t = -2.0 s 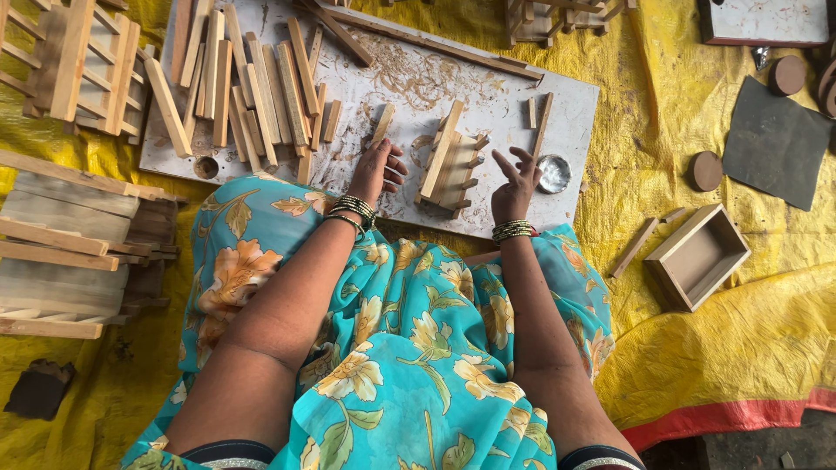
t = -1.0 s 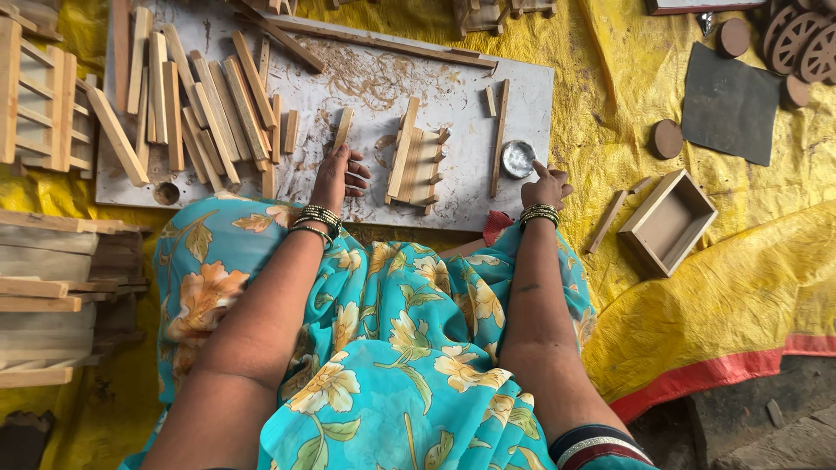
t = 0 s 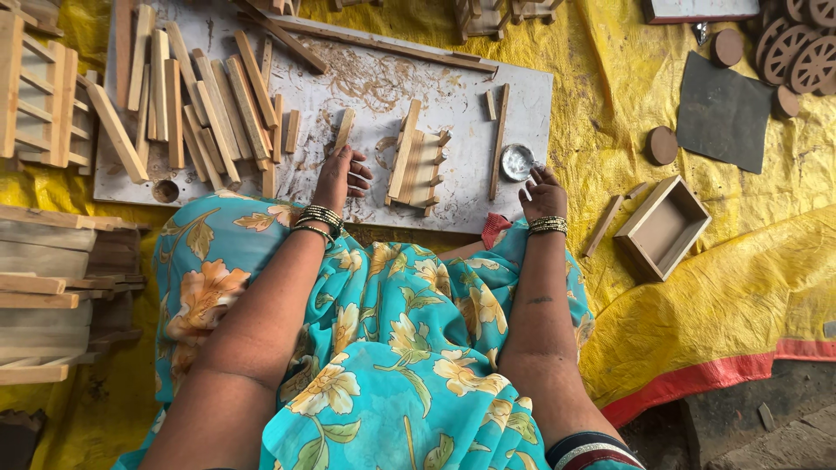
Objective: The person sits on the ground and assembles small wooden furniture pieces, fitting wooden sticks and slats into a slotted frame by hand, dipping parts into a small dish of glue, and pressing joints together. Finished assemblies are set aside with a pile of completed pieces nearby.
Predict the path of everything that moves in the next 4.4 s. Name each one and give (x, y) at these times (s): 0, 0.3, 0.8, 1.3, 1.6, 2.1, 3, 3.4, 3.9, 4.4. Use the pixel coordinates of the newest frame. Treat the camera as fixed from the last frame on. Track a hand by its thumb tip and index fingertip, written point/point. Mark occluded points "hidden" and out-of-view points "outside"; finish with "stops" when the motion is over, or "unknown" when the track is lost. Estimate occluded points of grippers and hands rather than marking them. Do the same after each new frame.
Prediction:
left hand: (346, 142)/(364, 155) (348, 141)/(365, 154) (348, 136)/(367, 150) (343, 136)/(361, 150) (335, 137)/(354, 151) (327, 146)/(344, 159) (326, 153)/(349, 165) (330, 155)/(353, 165) stops
right hand: (529, 180)/(535, 155) (482, 193)/(462, 168) (469, 197)/(439, 172) (469, 200)/(447, 169) (465, 202)/(440, 175) (460, 207)/(433, 181) (468, 215)/(436, 189) (465, 213)/(436, 193) (464, 217)/(435, 186) (457, 226)/(440, 184)

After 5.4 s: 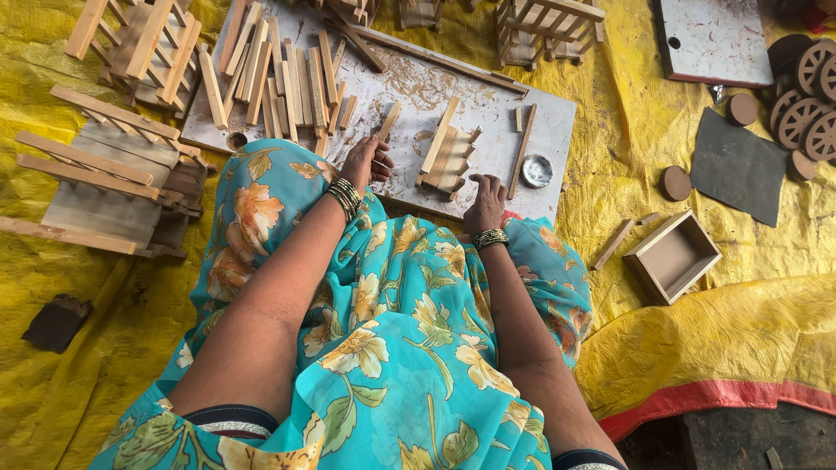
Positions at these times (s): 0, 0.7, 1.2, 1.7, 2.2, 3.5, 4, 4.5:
left hand: (377, 125)/(392, 141) (381, 131)/(394, 146) (385, 141)/(397, 156) (386, 138)/(398, 154) (389, 131)/(401, 147) stops
right hand: (480, 199)/(470, 168) (563, 196)/(559, 167) (545, 193)/(546, 166) (554, 185)/(556, 156) (500, 198)/(474, 175) (488, 201)/(465, 185) (490, 197)/(466, 174) (491, 199)/(467, 182)

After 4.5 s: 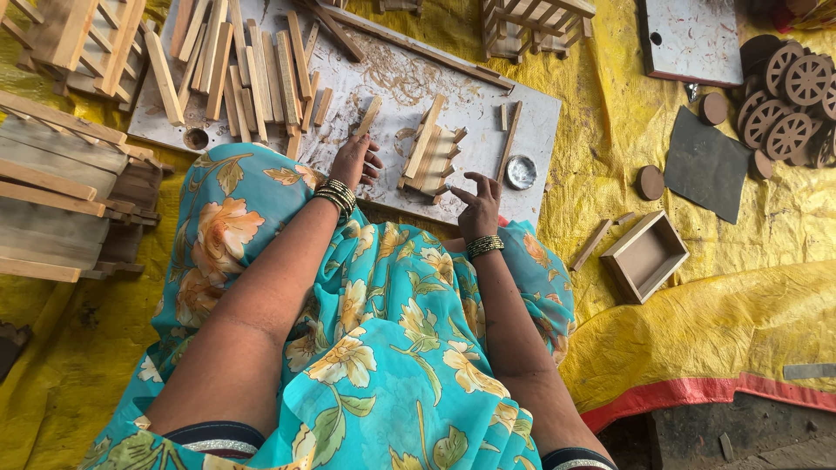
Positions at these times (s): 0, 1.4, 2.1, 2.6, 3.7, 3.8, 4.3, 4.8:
pale wooden rail stick: (366, 123) (366, 123) (365, 122) (364, 122) (439, 136) stops
left hand: (369, 127)/(381, 144) (393, 117)/(397, 121) (327, 80)/(376, 88) (365, 148)/(346, 127) (424, 165)/(414, 154) stops
right hand: (472, 203)/(448, 185) (444, 193)/(463, 157) (464, 181)/(482, 156) (470, 178)/(489, 151) (508, 167)/(521, 149) (506, 165)/(519, 147) (499, 157)/(509, 140) (498, 159)/(509, 142)

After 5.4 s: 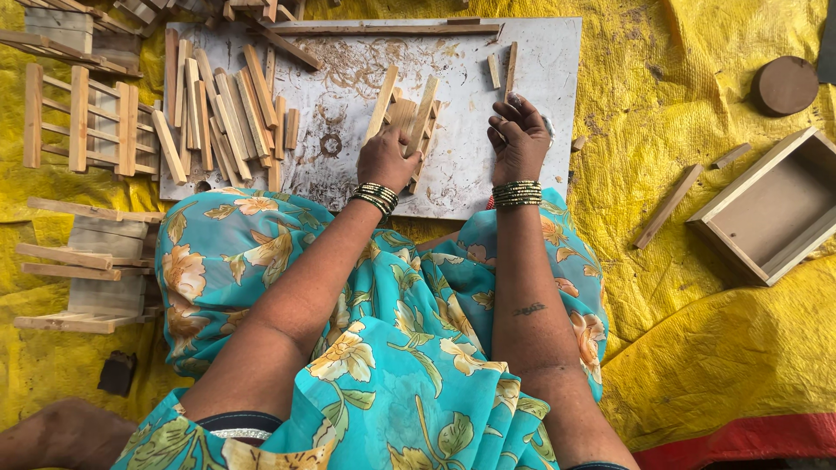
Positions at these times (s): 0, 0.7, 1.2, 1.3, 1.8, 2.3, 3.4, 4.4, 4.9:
left hand: (418, 154)/(404, 143) (419, 156)/(404, 145) (421, 157)/(406, 145) (420, 156)/(407, 144) (421, 155)/(407, 144) (424, 155)/(409, 145) (422, 158)/(406, 146) (423, 156)/(401, 140) (410, 122)/(401, 127)
right hand: (502, 120)/(513, 97) (500, 124)/(511, 99) (501, 123)/(512, 99) (501, 124)/(512, 98) (502, 124)/(512, 99) (503, 125)/(512, 101) (496, 127)/(505, 102) (492, 132)/(502, 103) (483, 135)/(492, 105)

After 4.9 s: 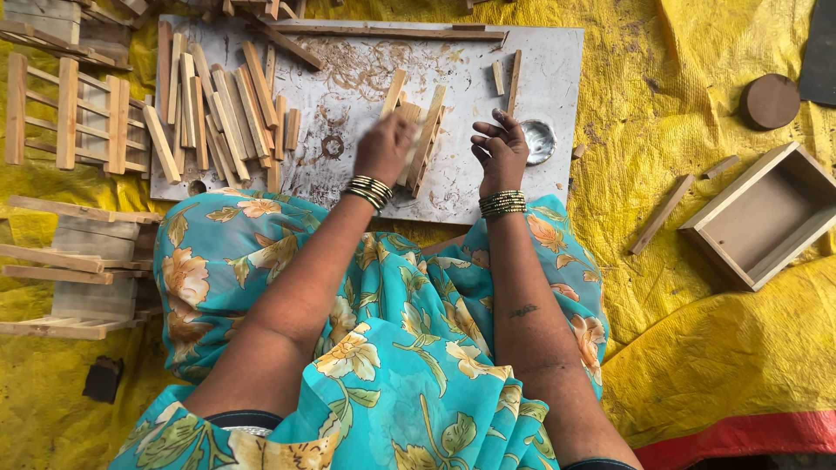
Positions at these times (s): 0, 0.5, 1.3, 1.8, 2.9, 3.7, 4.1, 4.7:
pale wooden rail stick: (426, 133) (426, 133) (429, 132) (433, 134) (435, 119) (424, 131) stops
left hand: (415, 126)/(406, 130) (379, 96)/(378, 113) (429, 103)/(437, 88) (419, 109)/(436, 93) (431, 113)/(439, 96) (386, 107)/(403, 83) (213, 150)/(248, 136) (36, 251)/(70, 232)
right hand: (487, 140)/(496, 111) (486, 140)/(493, 113) (445, 128)/(479, 98) (452, 119)/(461, 93) (444, 113)/(467, 89) (489, 105)/(510, 87) (507, 116)/(531, 95) (764, 322)/(774, 272)

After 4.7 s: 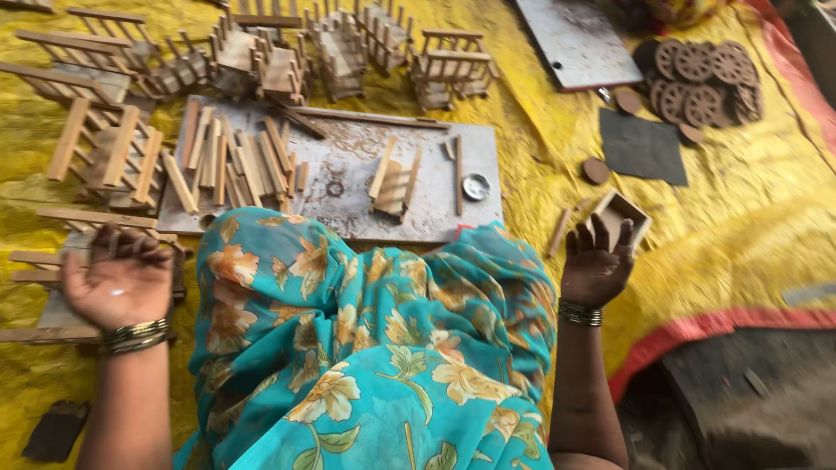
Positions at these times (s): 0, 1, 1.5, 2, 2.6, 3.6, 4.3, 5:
small wooden cart frame with slatted sides: (395, 184) (395, 184) (395, 184) (395, 184) (395, 184) (394, 188) (400, 194) (401, 83)
pale wooden rail stick: (411, 178) (411, 178) (411, 178) (411, 178) (411, 178) (411, 184) (421, 190) (441, 62)
left hand: (70, 256)/(114, 238) outside outside (94, 203)/(137, 185) (347, 135)/(358, 142) (383, 188)/(379, 185) (395, 199)/(393, 185) (390, 130)/(376, 109)
right hand: (634, 248)/(629, 221) (707, 209)/(673, 193) (432, 230)/(416, 227) (415, 234)/(403, 221) (456, 162)/(444, 159) (415, 220)/(422, 186) (421, 222)/(426, 190) (487, 164)/(490, 129)

